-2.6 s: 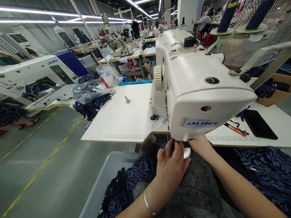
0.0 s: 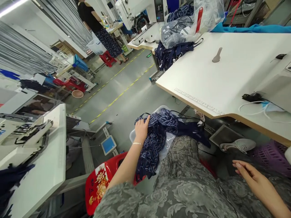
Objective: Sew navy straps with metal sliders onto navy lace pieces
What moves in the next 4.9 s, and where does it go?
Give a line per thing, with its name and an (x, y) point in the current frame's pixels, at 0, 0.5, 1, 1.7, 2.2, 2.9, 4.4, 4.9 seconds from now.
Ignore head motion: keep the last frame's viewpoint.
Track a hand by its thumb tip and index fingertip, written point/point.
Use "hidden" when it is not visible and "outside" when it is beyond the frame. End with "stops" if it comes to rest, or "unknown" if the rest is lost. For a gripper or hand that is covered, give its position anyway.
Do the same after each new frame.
bunch of navy lace garments with straps: (156, 134) (171, 136) (192, 139) stops
navy lace garment piece: hidden hidden outside outside (286, 184) outside outside outside
right hand: (236, 166)/(233, 163) (243, 173)/(237, 170) outside outside outside outside outside outside

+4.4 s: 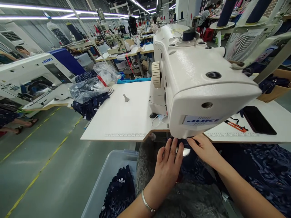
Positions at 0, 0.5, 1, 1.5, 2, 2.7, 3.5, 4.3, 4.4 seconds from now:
navy strap with metal slider: (234, 120) (234, 120) (234, 120) (234, 120) (234, 120) (234, 120) (234, 120) (218, 102) (218, 104)
left hand: (179, 157)/(182, 145) (178, 156)/(180, 145) (177, 156)/(181, 145) (177, 156)/(178, 152) (171, 159)/(181, 151) (175, 156)/(183, 144) (167, 154)/(181, 142) (171, 155)/(180, 147) (171, 157)/(180, 151)
right hand: (187, 137)/(189, 146) (187, 138)/(189, 146) (189, 137)/(188, 141) (199, 151)/(197, 151) (183, 142)/(186, 146) (187, 135)/(188, 136) (193, 130)/(193, 133) (205, 107)/(208, 106) (208, 110)/(211, 108)

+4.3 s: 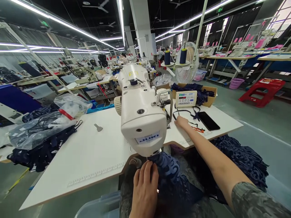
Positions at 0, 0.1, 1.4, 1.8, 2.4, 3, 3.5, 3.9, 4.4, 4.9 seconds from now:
navy lace garment piece: (172, 176) (172, 177) (168, 184) (170, 181) (170, 179) (171, 178) (172, 174) stops
navy strap with metal slider: (181, 115) (181, 116) (172, 139) (170, 143) (170, 142) (168, 144) hidden hidden hidden hidden
left hand: (149, 179)/(157, 166) (150, 180)/(158, 171) (155, 177)/(159, 169) (159, 181)/(164, 170) (159, 182)/(164, 169) (159, 182)/(164, 169) (171, 177)/(165, 163) (168, 172)/(162, 160) (168, 170)/(161, 159) (166, 170)/(160, 160)
right hand: (174, 120)/(177, 119) (177, 122)/(179, 120) (167, 143)/(164, 151) (161, 155)/(161, 153) (161, 156)/(161, 154) (161, 156)/(162, 155) (158, 148)/(154, 145) (155, 146)/(151, 145) (153, 146)/(152, 143) (154, 146)/(153, 145)

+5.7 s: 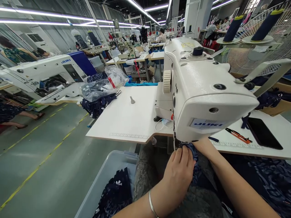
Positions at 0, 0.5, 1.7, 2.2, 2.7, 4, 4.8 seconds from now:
navy lace garment piece: (198, 168) (198, 167) (187, 167) (178, 168) (175, 174) (194, 180) (201, 175)
navy strap with metal slider: hidden hidden (211, 138) (206, 141) (228, 170) (194, 165) (196, 163)
left hand: (193, 162)/(191, 150) (194, 158)/(190, 147) (172, 157)/(173, 152) (145, 162)/(142, 166) (130, 149)/(131, 147) (185, 167)/(190, 166) (194, 178)/(192, 178)
right hand: (186, 132)/(180, 127) (187, 132)/(182, 128) (185, 131)/(181, 127) (217, 130)/(214, 131) (287, 147)/(277, 155) (195, 166)/(187, 164) (198, 160)/(193, 157)

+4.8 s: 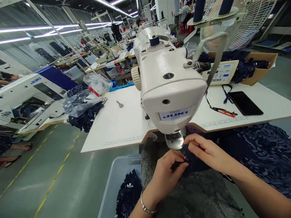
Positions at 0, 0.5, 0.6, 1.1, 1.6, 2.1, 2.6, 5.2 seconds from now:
navy lace garment piece: (191, 160) (187, 165) (190, 165) (191, 164) (191, 165) (185, 161) (186, 154) (168, 142)
navy strap with metal slider: (186, 151) (186, 147) (196, 148) (206, 161) (209, 161) (186, 137) (180, 136) hidden
left hand: (185, 166)/(183, 166) (182, 158)/(181, 159) (183, 158)/(183, 160) (184, 162)/(187, 161) (184, 164)/(188, 161) (174, 151)/(172, 146) (178, 156)/(182, 145) (182, 157)/(177, 144)
right hand: (187, 147)/(183, 146) (189, 156)/(185, 157) (187, 155)/(186, 154) (192, 158)/(189, 160) (195, 160)/(188, 162) (183, 143)/(180, 144) (178, 136)/(179, 133) unknown

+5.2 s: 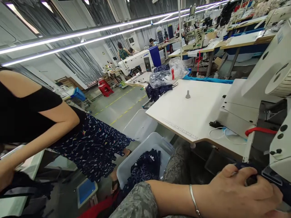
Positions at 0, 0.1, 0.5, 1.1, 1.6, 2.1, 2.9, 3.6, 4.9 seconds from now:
navy lace garment piece: (255, 174) (255, 174) (268, 202) (254, 215) (258, 212) (244, 205) outside (282, 213) (286, 206)
left hand: (282, 217)/(274, 191) (281, 216)/(274, 192) (250, 197)/(253, 196) (226, 193)/(232, 182) (248, 206)/(239, 206) (236, 209)/(237, 210) outside/(257, 209) (270, 192)/(286, 190) outside/(279, 182)

